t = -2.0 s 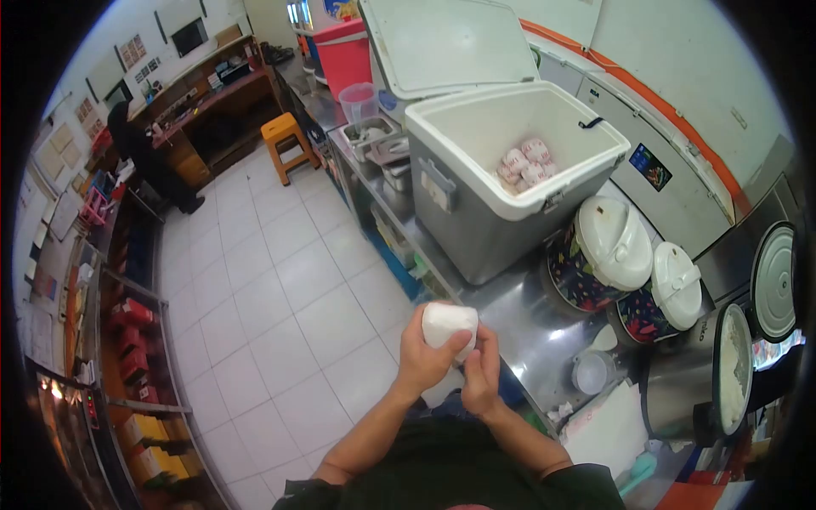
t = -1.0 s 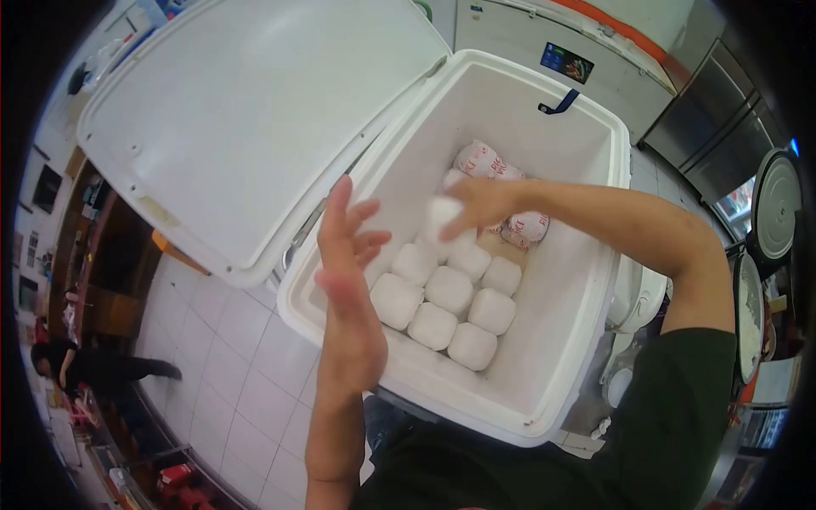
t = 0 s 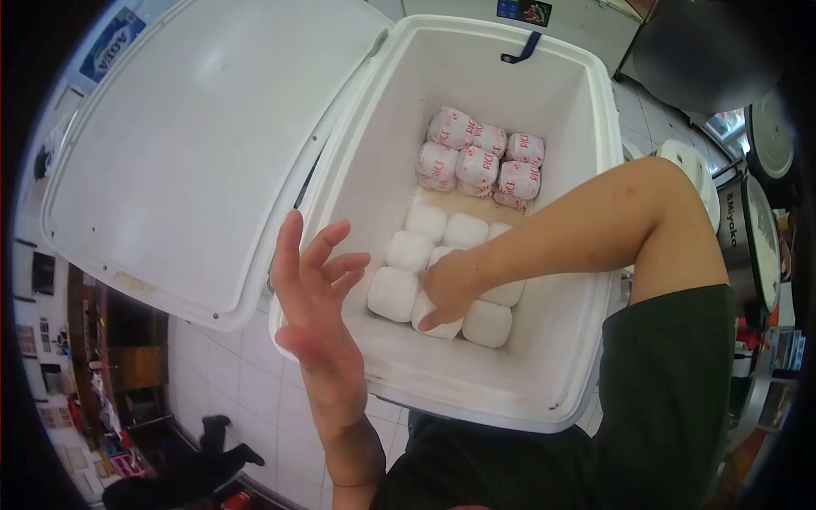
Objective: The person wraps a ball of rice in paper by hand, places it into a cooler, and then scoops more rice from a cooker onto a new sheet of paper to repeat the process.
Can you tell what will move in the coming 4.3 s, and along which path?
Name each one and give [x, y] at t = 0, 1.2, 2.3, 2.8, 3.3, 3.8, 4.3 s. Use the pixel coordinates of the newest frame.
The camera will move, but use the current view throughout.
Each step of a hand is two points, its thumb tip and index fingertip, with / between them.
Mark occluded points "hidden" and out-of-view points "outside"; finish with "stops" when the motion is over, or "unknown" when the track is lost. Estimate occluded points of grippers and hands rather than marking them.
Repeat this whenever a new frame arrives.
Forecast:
teal plastic rice scoop: [453, 242] [694, 306] [754, 248] [767, 268] [766, 266] [768, 271] [769, 246]
left hand: [260, 337]/[288, 211] [651, 423]/[636, 392] [684, 358]/[683, 349] [689, 357]/[688, 347] [681, 361]/[679, 350] stops
right hand: [424, 326]/[437, 280] [709, 364]/[720, 360] [768, 239]/[766, 236] [778, 262]/[775, 255] [777, 267]/[773, 263] [777, 273]/[776, 277] [777, 251]/[775, 242]

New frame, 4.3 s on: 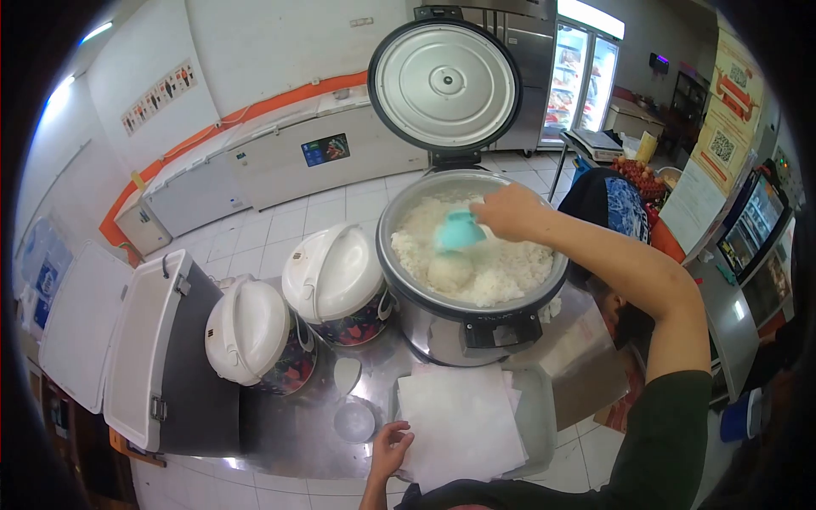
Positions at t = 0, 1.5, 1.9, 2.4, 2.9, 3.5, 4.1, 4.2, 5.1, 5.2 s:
teal plastic rice scoop: [459, 232] [518, 368] [463, 431] [454, 432] [457, 428] [535, 382] stops
ball of cooked rice: hidden [517, 362] hidden hidden hidden [465, 438] stops
left hand: [412, 432]/[406, 422] [428, 444]/[419, 425] [436, 457]/[425, 424] [439, 460]/[421, 425] [440, 461]/[422, 426] [427, 480]/[428, 474] [427, 470]/[427, 465] [433, 472]/[431, 463] [431, 466]/[433, 463] [423, 450]/[429, 453]
right hand: [484, 221]/[478, 212] [533, 380]/[521, 384] [492, 440]/[486, 422] [464, 444]/[479, 435] [468, 440]/[482, 431] [537, 402]/[546, 392] [492, 452]/[493, 450] [495, 452]/[496, 449] [510, 440]/[509, 439] [506, 424]/[504, 422]

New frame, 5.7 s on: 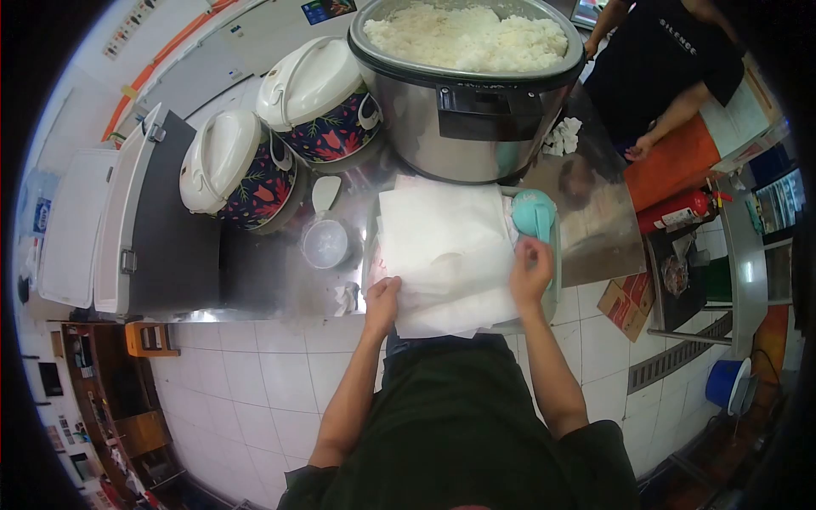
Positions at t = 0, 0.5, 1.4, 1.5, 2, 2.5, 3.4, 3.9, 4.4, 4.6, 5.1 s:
white wrapping paper sheet: [447, 251] [450, 245] [457, 264] [461, 268] [465, 279] [463, 270] [450, 273] [448, 269] [452, 274] [452, 273] [452, 284]
left hand: [397, 276]/[405, 285] [437, 227]/[426, 205] [447, 281]/[452, 278] [449, 284]/[453, 282] [452, 292]/[456, 282] [443, 297]/[455, 282] [421, 293]/[423, 285] [421, 271]/[414, 263] [422, 284]/[426, 281] [423, 288]/[427, 281] [430, 283]/[432, 271]
right hand: [507, 250]/[511, 243] [440, 326]/[445, 281] [447, 322]/[452, 283] [449, 325]/[454, 286] [487, 288]/[482, 273] [505, 246]/[510, 227] [484, 267]/[484, 264] [481, 255]/[482, 247] [484, 267]/[482, 267] [489, 271]/[483, 268] [479, 264]/[472, 257]

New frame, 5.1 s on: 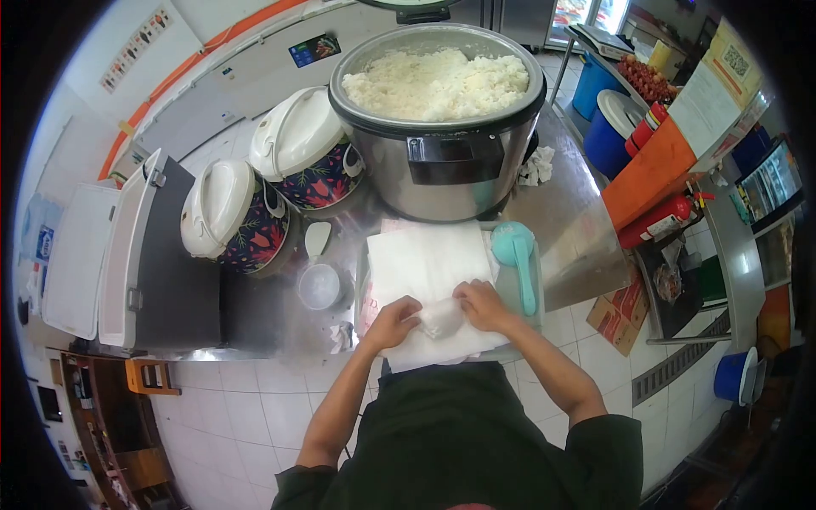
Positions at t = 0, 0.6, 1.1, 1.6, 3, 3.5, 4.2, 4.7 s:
white wrapping paper sheet: [440, 317] [422, 311] [419, 313] [356, 340] [79, 324] [155, 293] [175, 323] [102, 312]
left hand: [417, 318]/[419, 307] [382, 291]/[403, 280] [387, 307]/[383, 282] [341, 333]/[361, 312] [94, 398]/[91, 359] [214, 428]/[226, 424] [239, 426]/[248, 424] [231, 395]/[241, 398]
right hand: [463, 297]/[456, 291] [440, 290]/[441, 286] [433, 292]/[439, 289] [371, 313]/[369, 310] [85, 328]/[86, 306] [150, 296]/[161, 282] [172, 326]/[181, 312] [101, 297]/[102, 284]

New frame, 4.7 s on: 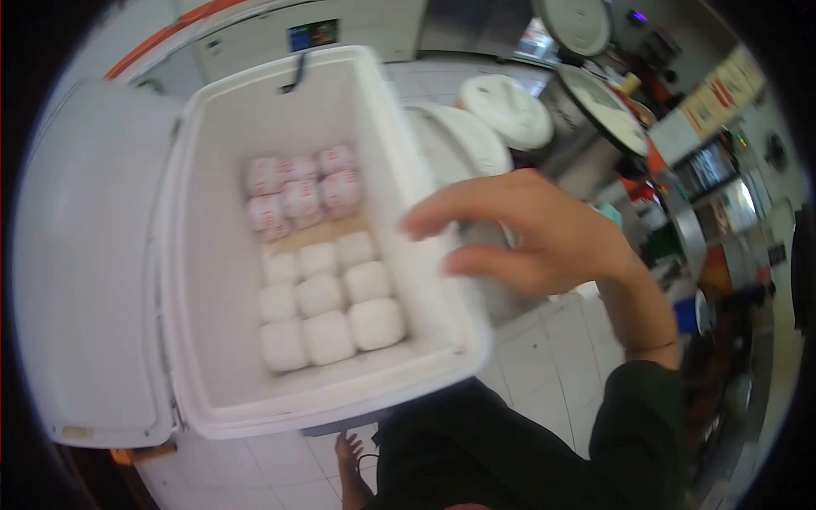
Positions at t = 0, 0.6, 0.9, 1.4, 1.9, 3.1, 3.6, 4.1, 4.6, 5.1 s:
teal plastic rice scoop: [611, 215] [610, 220] [630, 198] [611, 104] [590, 116] [601, 127] [594, 117] [599, 124] stops
left hand: [343, 426]/[345, 426] [440, 384]/[431, 385] [540, 349]/[530, 347] [590, 286]/[581, 282] [595, 275]/[583, 270] [599, 275]/[587, 265] [596, 271]/[583, 263] [595, 275]/[582, 266] [595, 267]/[582, 261] [598, 260]/[585, 255]
right hand: [457, 257]/[430, 220] [620, 235]/[628, 226] [641, 209]/[642, 204] [636, 113]/[634, 111] [621, 119]/[615, 116] [636, 125]/[632, 125] [624, 108]/[615, 103] [634, 125]/[628, 121] [635, 125]/[629, 124] [627, 114]/[617, 109]

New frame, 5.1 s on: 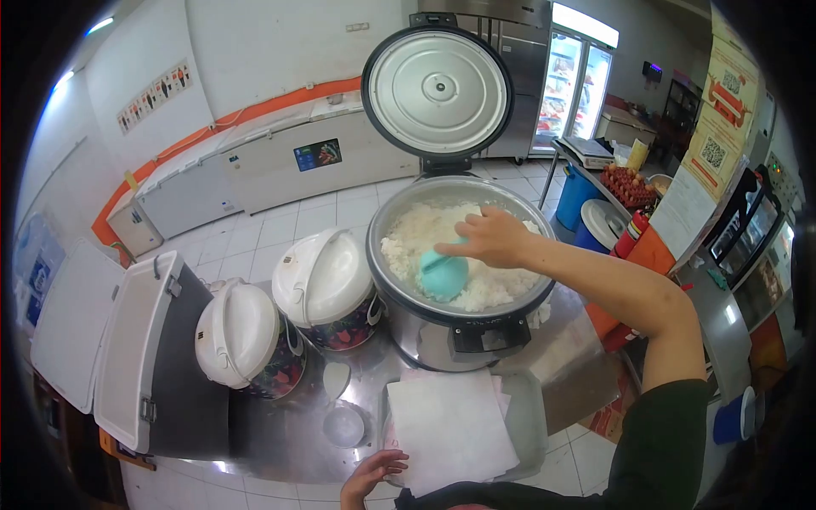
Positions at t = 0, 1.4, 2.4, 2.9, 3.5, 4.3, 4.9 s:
teal plastic rice scoop: [442, 273] [447, 248] [452, 264] [440, 264] [447, 261] [449, 429] [441, 430]
left hand: [383, 467]/[400, 451] [379, 470]/[395, 453] [380, 471]/[397, 453] [371, 474]/[387, 456] [372, 468]/[389, 451] [424, 462]/[409, 442] [430, 463]/[410, 433]
right hand: [474, 239]/[443, 239] [481, 249]/[475, 247] [481, 236]/[453, 235] [481, 250]/[479, 248] [489, 253]/[486, 257] [484, 429]/[471, 416] [453, 436]/[465, 425]

